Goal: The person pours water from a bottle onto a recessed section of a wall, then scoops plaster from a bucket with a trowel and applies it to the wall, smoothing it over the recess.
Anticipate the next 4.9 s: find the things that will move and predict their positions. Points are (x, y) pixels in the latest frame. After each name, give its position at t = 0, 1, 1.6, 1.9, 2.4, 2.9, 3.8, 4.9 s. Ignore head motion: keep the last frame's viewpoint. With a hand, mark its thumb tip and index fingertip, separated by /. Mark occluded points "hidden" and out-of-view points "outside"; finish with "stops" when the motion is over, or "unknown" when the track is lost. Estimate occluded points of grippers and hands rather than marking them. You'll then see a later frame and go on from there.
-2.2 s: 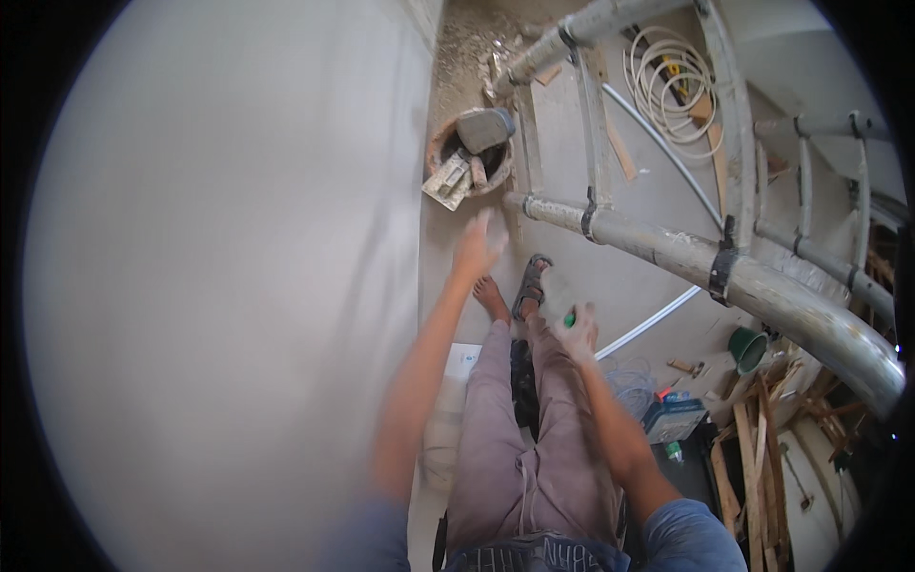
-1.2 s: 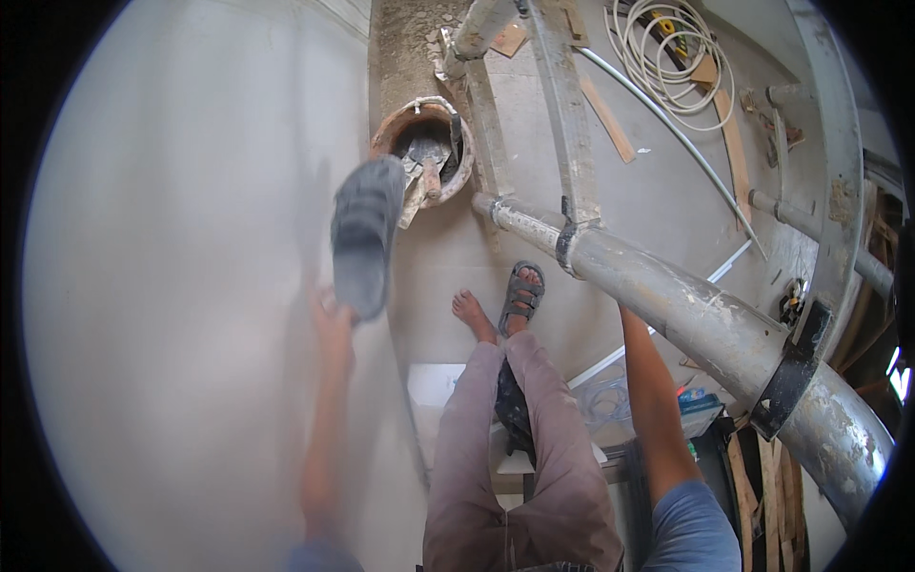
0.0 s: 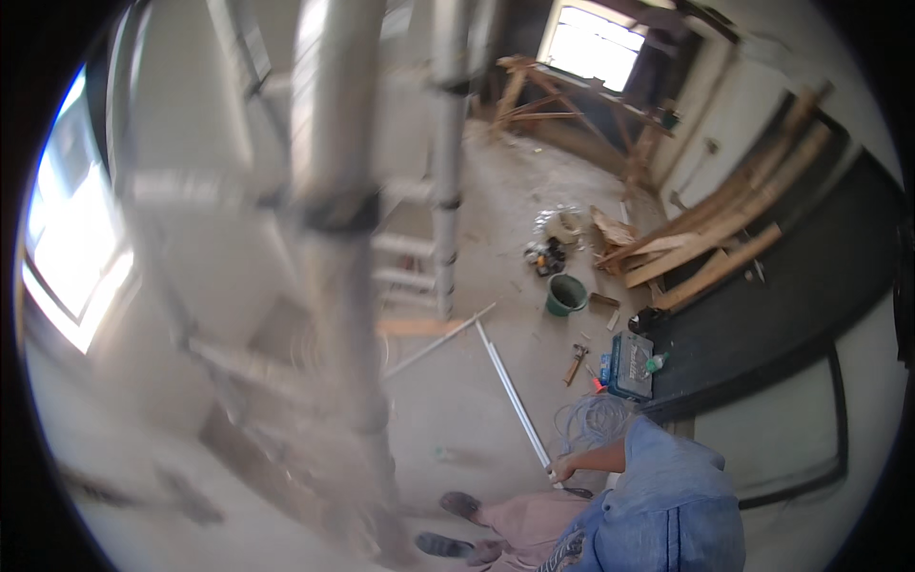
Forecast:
rectangular steel plastering float: (304, 433) (304, 433) (304, 433) (304, 433) (304, 433) hidden hidden (308, 401)
left hand: (452, 528)/(448, 529) (439, 571)/outside outside outside outside (386, 569)/(387, 565) (368, 531)/(369, 534) (338, 548)/(344, 547)
right hand: (551, 485)/(551, 476) (499, 428)/(501, 427) (471, 508)/(471, 505) (478, 501)/(486, 497) (460, 545)/(466, 539) outside/(434, 562) (359, 499)/(364, 499) (319, 409)/(320, 402)

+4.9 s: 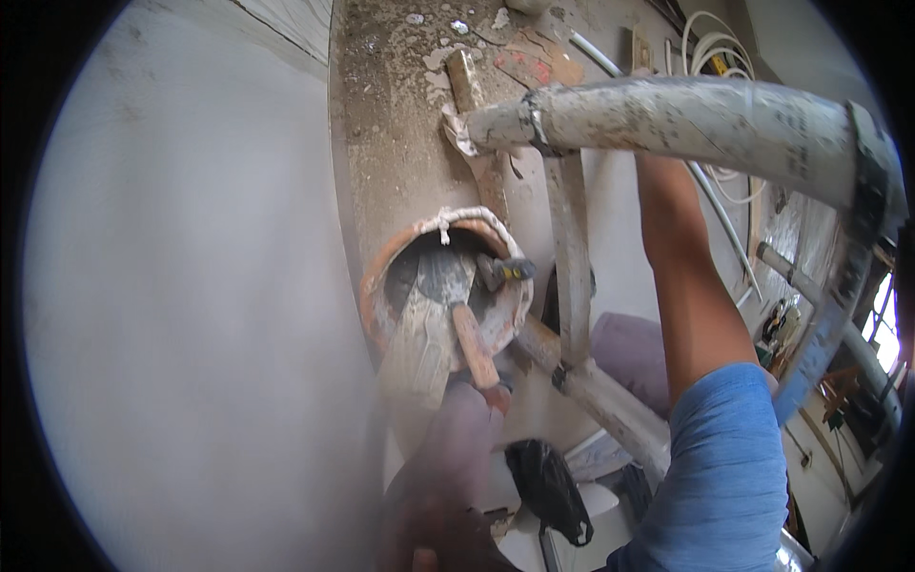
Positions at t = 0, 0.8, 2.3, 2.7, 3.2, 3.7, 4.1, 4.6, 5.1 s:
rectangular steel plastering float: (640, 57) outside (509, 564) (506, 562) outside outside outside (496, 556) (499, 547)
white plaster-crusted float: (420, 350) (420, 350) (427, 356) (499, 400) (493, 382) (488, 321) stops
pointed trowel with wooden handle: (459, 305) (459, 305) (459, 305) (459, 305) (459, 305) (459, 305) (459, 305) (459, 328) (456, 310)
left hand: (428, 530)/(421, 489) (493, 456)/(511, 435) (495, 527)/(501, 515) (503, 525)/(501, 510) (499, 533)/(502, 511) (490, 537)/(497, 515) (491, 529)/(497, 511) (499, 518)/(506, 505) (509, 512)/(514, 497)
right hand: (622, 82)/(631, 78) (558, 468)/(531, 465) (426, 335)/(445, 306) (523, 358)/(510, 357) (512, 335)/(491, 331) (587, 244)/(568, 244) (490, 348)/(499, 321) (477, 358)/(480, 326) (480, 325)/(476, 298)

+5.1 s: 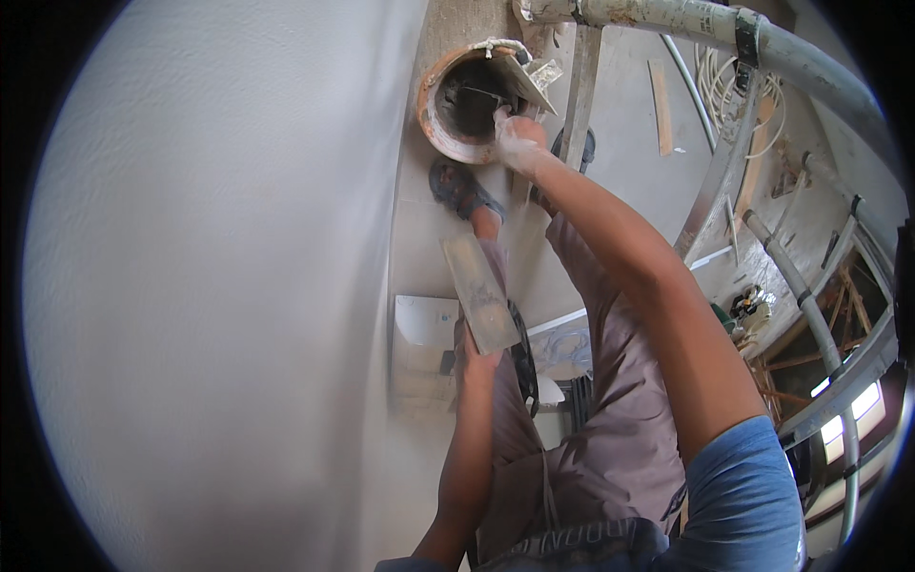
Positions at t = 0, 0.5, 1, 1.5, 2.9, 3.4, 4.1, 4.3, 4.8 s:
clear plastic bottle with green cap: hidden hidden hidden hidden (626, 232) (548, 341) (496, 283) (499, 281) (504, 289)
rectangular steel plastering float: (480, 293) (477, 291) (466, 273) (464, 290) (450, 303) (419, 309) (433, 312) (434, 311) (441, 311)
pointed trowel with wooden handle: (495, 100) (495, 104) (496, 131) (504, 148) stops
left hand: (482, 310)/(489, 298) (485, 307)/(490, 297) (460, 292)/(471, 282) (461, 303)/(472, 291) (449, 327)/(453, 316) (420, 318)/(423, 308) (425, 318)/(432, 306) (428, 316)/(437, 305) (432, 316)/(439, 305)
right hand: (505, 128)/(506, 112) (503, 135)/(508, 116) (496, 173)/(502, 143) (531, 243)/(533, 230) (620, 225)/(642, 228) (537, 372)/(560, 307) (493, 260)/(482, 236) (504, 254)/(484, 246) (499, 263)/(485, 248)

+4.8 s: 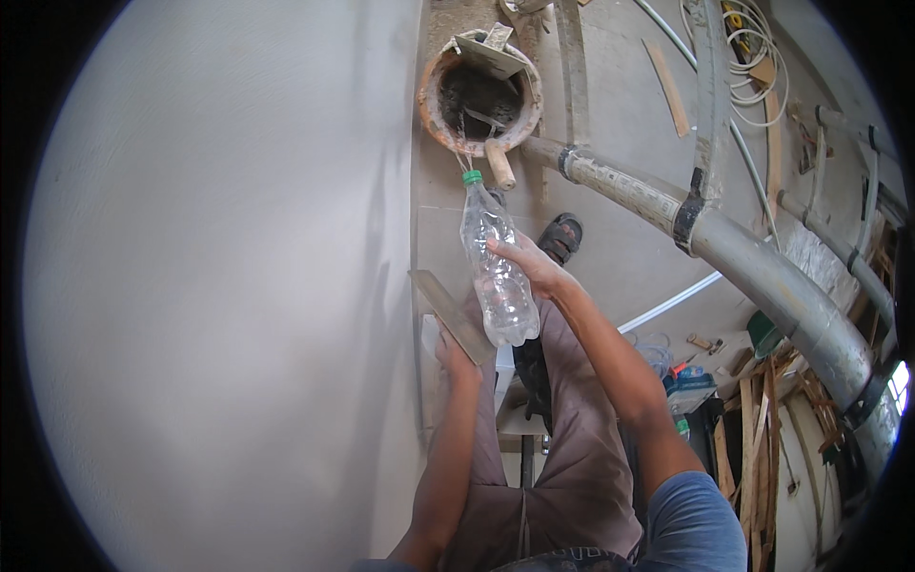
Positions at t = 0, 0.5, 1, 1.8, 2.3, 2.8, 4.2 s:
clear plastic bottle with green cap: (497, 263) (531, 266) (577, 265) (562, 271) (588, 257) hidden (653, 238)
rectangular steel plastering float: (452, 316) (460, 318) (466, 315) (471, 309) (470, 307) (469, 297) (463, 290)
left hand: (441, 320)/(451, 312) (448, 322)/(459, 315) (457, 319)/(466, 313) (459, 313)/(473, 311) (459, 311)/(473, 307) (459, 304)/(468, 299) (449, 297)/(462, 292)
right hand: (493, 240)/(482, 233) (518, 251)/(514, 225) (552, 287)/(570, 240) (531, 252)/(525, 232) (568, 271)/(586, 233) (627, 235)/(640, 236) (497, 146)/(508, 131)

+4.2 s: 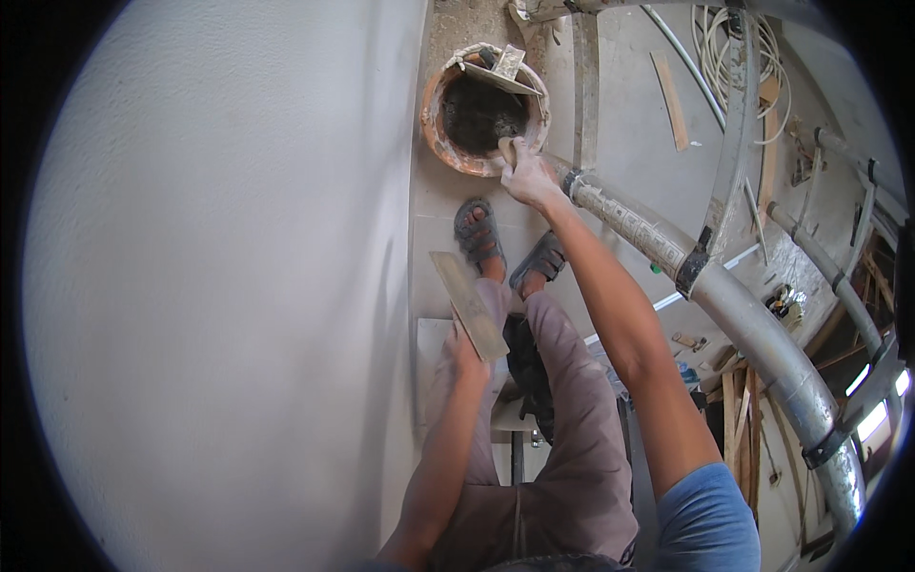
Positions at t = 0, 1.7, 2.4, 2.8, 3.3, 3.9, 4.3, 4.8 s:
rectangular steel plastering float: (469, 305) (473, 298) (469, 297) (457, 261) (491, 303) (463, 322) (445, 325) (459, 229)
pointed trowel with wooden handle: (505, 139) (496, 129) (504, 133) (552, 226) (545, 294) (595, 302) (580, 315) (592, 247)
left hand: (456, 312)/(467, 306) (467, 308)/(470, 297) (464, 311)/(472, 300) (456, 288)/(466, 271) (494, 320)/(502, 276) (444, 332)/(465, 292) (411, 333)/(440, 297) (457, 237)/(471, 215)
right hand: (508, 162)/(519, 144) (488, 131)/(493, 134) (518, 167)/(513, 165) (585, 310)/(578, 283) (581, 314)/(575, 284) (625, 384)/(611, 353) (651, 368)/(622, 377) (617, 329)/(624, 296)

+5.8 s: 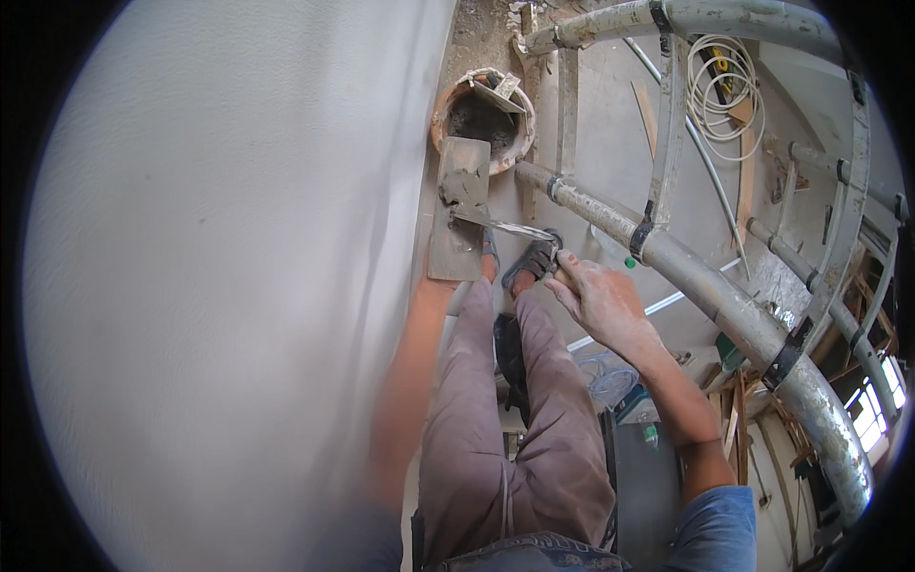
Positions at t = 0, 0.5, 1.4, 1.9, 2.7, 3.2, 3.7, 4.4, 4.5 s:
rectangular steel plastering float: (459, 209) (458, 191) (447, 171) (443, 199) (453, 223) (455, 214) (449, 218) (453, 212) (450, 220)
pointed trowel with wooden handle: (518, 230) (504, 215) (489, 170) (497, 145) (463, 128) (476, 138) hidden hidden hidden
left hand: (445, 205)/(459, 185) (455, 187)/(466, 173) (443, 159)/(453, 155) (435, 198)/(446, 188) (450, 230)/(460, 219) (453, 223)/(463, 212) (446, 225)/(458, 221) stops
right hand: (553, 285)/(561, 258) (540, 277)/(547, 248) (500, 203)/(506, 191) (494, 164)/(504, 159) (478, 152)/(479, 158) (489, 168)/(484, 162) (481, 170)/(483, 171) stops

